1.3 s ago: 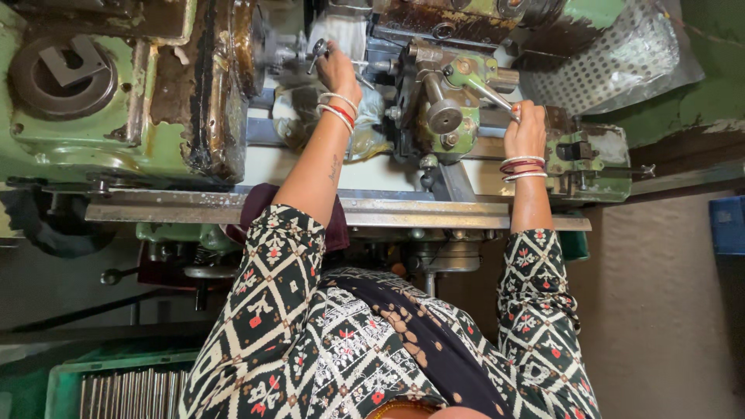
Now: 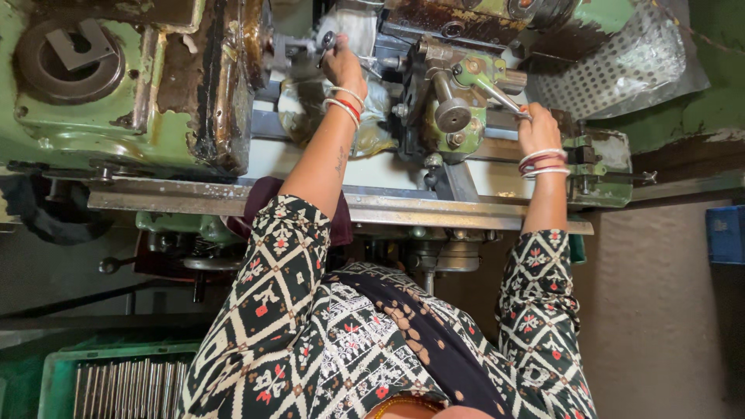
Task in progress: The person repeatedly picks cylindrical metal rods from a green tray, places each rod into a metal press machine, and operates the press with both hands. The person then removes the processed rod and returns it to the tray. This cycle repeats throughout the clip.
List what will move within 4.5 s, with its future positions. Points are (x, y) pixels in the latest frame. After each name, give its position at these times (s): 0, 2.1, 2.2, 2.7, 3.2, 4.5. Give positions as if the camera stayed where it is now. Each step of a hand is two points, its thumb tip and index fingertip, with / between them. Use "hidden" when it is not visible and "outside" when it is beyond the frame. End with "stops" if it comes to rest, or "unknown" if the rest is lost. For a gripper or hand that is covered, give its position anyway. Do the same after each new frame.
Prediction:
steel lever with black ball knob: (502, 97) (519, 92) (508, 88) stops
cylindrical steel rod: (362, 59) (351, 65) (353, 66) (382, 94) (72, 219) (210, 265)
cylindrical steel rod: (361, 65) (355, 50) (353, 50) (345, 47) hidden hidden
metal clamp collar with screw: (309, 47) hidden hidden hidden (45, 215) (201, 251)
left hand: (336, 21)/(345, 31) (318, 3)/(334, 12) (315, 8)/(334, 16) (393, 74)/(384, 65) (50, 219)/(43, 207) (219, 249)/(212, 252)
right hand: (527, 115)/(522, 111) (551, 113)/(549, 98) (593, 126)/(598, 107) (494, 205)/(499, 200) (403, 253)/(402, 250) (221, 224)/(223, 227)

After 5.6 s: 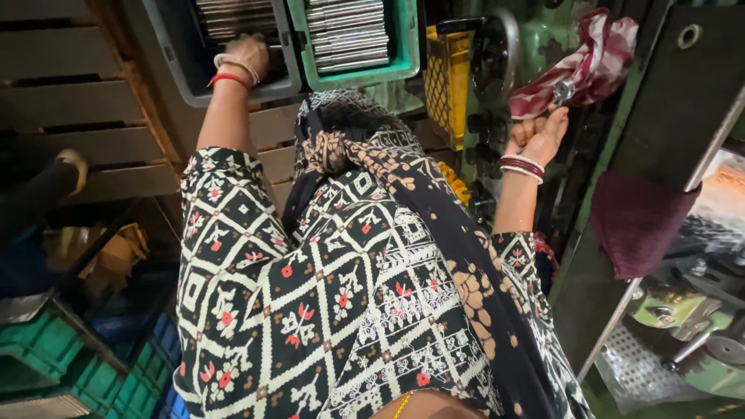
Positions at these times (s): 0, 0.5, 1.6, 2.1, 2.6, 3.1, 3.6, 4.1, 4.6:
cylindrical steel rod: (270, 48) (257, 68) hidden hidden hidden hidden hidden hidden hidden
cylindrical steel rod: hidden (242, 15) (542, 54) (498, 30) (526, 64) (555, 98) (521, 109) (504, 98) (513, 76)
metal clamp collar with screw: (562, 92) (543, 94) (549, 63) (504, 79) outside (607, 97) (594, 99) (584, 66) (564, 73)
left hand: (263, 47)/(261, 46) outside (540, 74)/(553, 58) (499, 102)/(497, 89) outside (614, 72)/(585, 73) (604, 78)/(570, 89) (567, 51)/(547, 63) (553, 44)/(549, 48)
right hand: (567, 112)/(554, 108) (543, 109)/(529, 111) (552, 84)/(550, 79) (469, 82)/(449, 96) (509, 109)/(504, 103) (601, 138)/(629, 131) (587, 132)/(607, 118) (565, 97)/(577, 98) (554, 106)/(564, 104)

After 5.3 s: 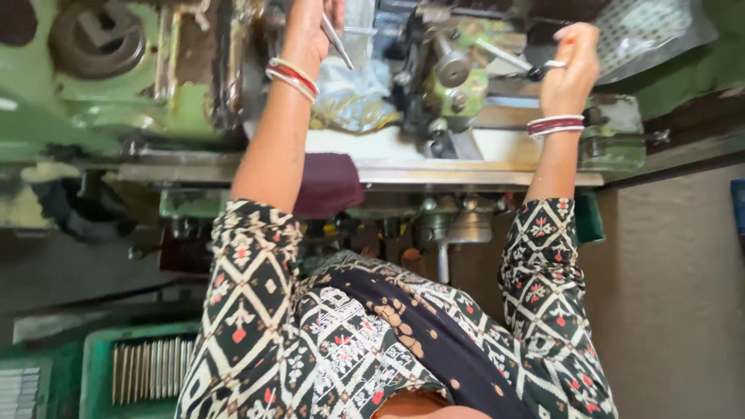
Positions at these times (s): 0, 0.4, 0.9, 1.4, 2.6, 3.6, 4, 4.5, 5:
cylindrical steel rod: (354, 29) (354, 29) (354, 29) (354, 29) (355, 51) (358, 47) (354, 44) (373, 79) (301, 56)
cylindrical steel rod: (334, 40) (367, 46) (359, 44) (358, 41) (350, 37) (352, 31) stops
metal clamp collar with screw: (297, 92) (339, 24) (328, 21) (326, 19) (320, 29) stops
metal clamp collar with screw: hidden (310, 32) (310, 32) (310, 32) hidden hidden hidden hidden (284, 55)
left hand: outside (342, 0)/(347, 15) (332, 4)/(341, 12) outside/(337, 6) (316, 2)/(331, 4) outside/(327, 1) outside (388, 71)/(377, 62) (313, 66)/(289, 42)
right hand: (566, 47)/(560, 38) (523, 69)/(523, 64) (523, 75)/(522, 72) (526, 70)/(523, 73) (533, 65)/(536, 69) (535, 61)/(535, 74) (523, 83)/(527, 79) (651, 172)/(655, 164) (506, 211)/(515, 209)

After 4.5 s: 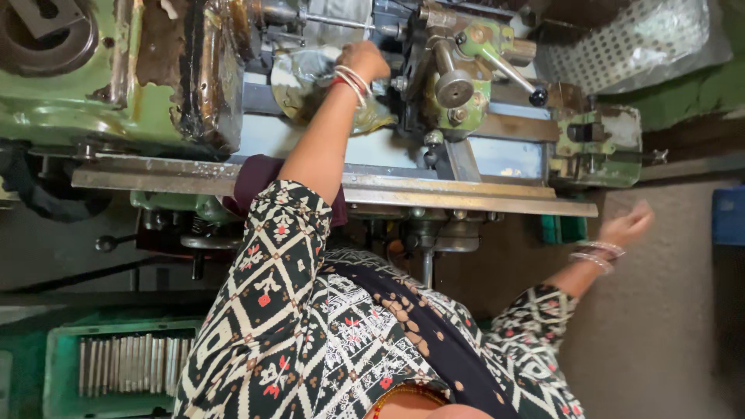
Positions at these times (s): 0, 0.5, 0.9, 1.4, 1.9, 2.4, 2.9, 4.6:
cylindrical steel rod: (363, 77) (279, 59) (139, 230) (185, 269) (169, 294) (193, 296) hidden hidden
metal clamp collar with screw: hidden (260, 52) (132, 241) (204, 237) (174, 263) (224, 188) (271, 166) (224, 216)
left hand: (382, 66)/(370, 54) (294, 65)/(266, 38) (140, 226)/(123, 230) (205, 243)/(175, 238) (185, 263)/(158, 264) (199, 298)/(195, 296) (157, 407)/(162, 413) unknown
right hand: (644, 197)/(648, 188) (493, 219)/(503, 217) (340, 249)/(342, 249) (221, 218)/(223, 228) (191, 245)/(195, 255) (237, 182)/(236, 183) (289, 164)/(289, 169) (234, 216)/(238, 222)

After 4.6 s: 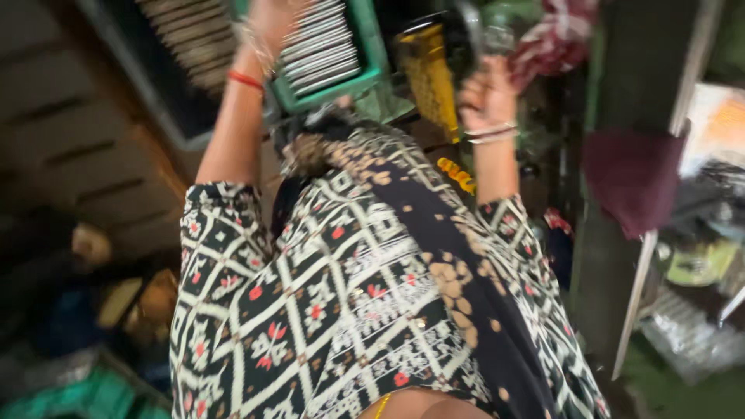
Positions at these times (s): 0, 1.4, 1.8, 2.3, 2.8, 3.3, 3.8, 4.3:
steel lever with black ball knob: (731, 305) (731, 305) (731, 305) (731, 305) (731, 305) (707, 280) (710, 281) (712, 283)
cylindrical steel rod: hidden (416, 20) (421, 34) (429, 41) outside outside outside outside
metal clamp collar with screw: (497, 44) (470, 36) (460, 69) (410, 44) outside outside outside outside
right hand: (498, 56)/(489, 62) (475, 53)/(449, 47) (466, 59)/(444, 73) (484, 172)/(472, 170) (725, 321)/(720, 319) (693, 308)/(702, 306) (684, 304)/(697, 300) (670, 306)/(694, 300)

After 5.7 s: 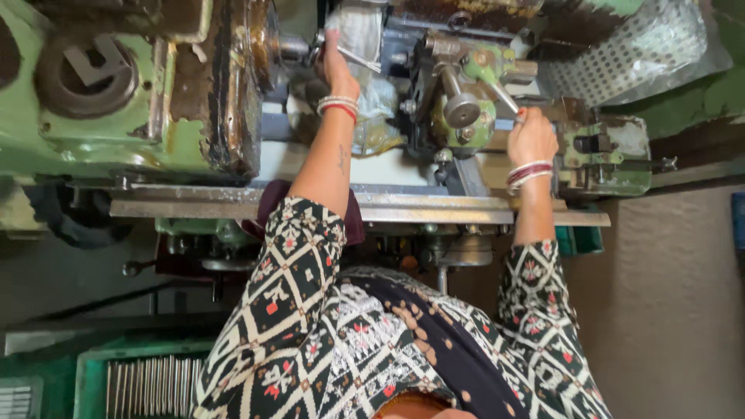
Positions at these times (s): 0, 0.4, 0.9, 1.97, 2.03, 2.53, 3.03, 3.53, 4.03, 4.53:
steel lever with black ball knob: (503, 93) (517, 84) (508, 96) (520, 92) stops
cylindrical steel rod: (362, 65) (357, 77) (357, 70) (218, 142) (151, 173) (143, 334) (88, 392) (84, 386) (40, 415) (89, 387)
metal clamp collar with screw: hidden hidden hidden (242, 91) (161, 134) (129, 293) (88, 335) (123, 292) (54, 336) (125, 291)
metal clamp collar with screw: (319, 41) (321, 50) (318, 49) (313, 54) (313, 54) hidden hidden hidden hidden hidden
small dark metal gauge: hidden hidden hidden hidden hidden hidden (188, 168) (154, 312) (184, 233) (187, 315)
left hand: (328, 13)/(332, 19) (319, 18)/(329, 27) (312, 11)/(332, 14) (247, 111)/(228, 107) (181, 153)/(158, 152) (130, 302)/(141, 294) (94, 341)/(111, 328) (130, 294)/(157, 273) (94, 313)/(105, 300) (133, 303)/(164, 288)
right hand: (527, 114)/(529, 112) (543, 96)/(541, 92) (525, 115)/(531, 115) (648, 249)/(647, 241) (640, 223)/(637, 217) (183, 94)/(183, 70) (169, 192)/(172, 200) (172, 298)/(149, 301) (194, 249)/(190, 257) (210, 298)/(190, 310)

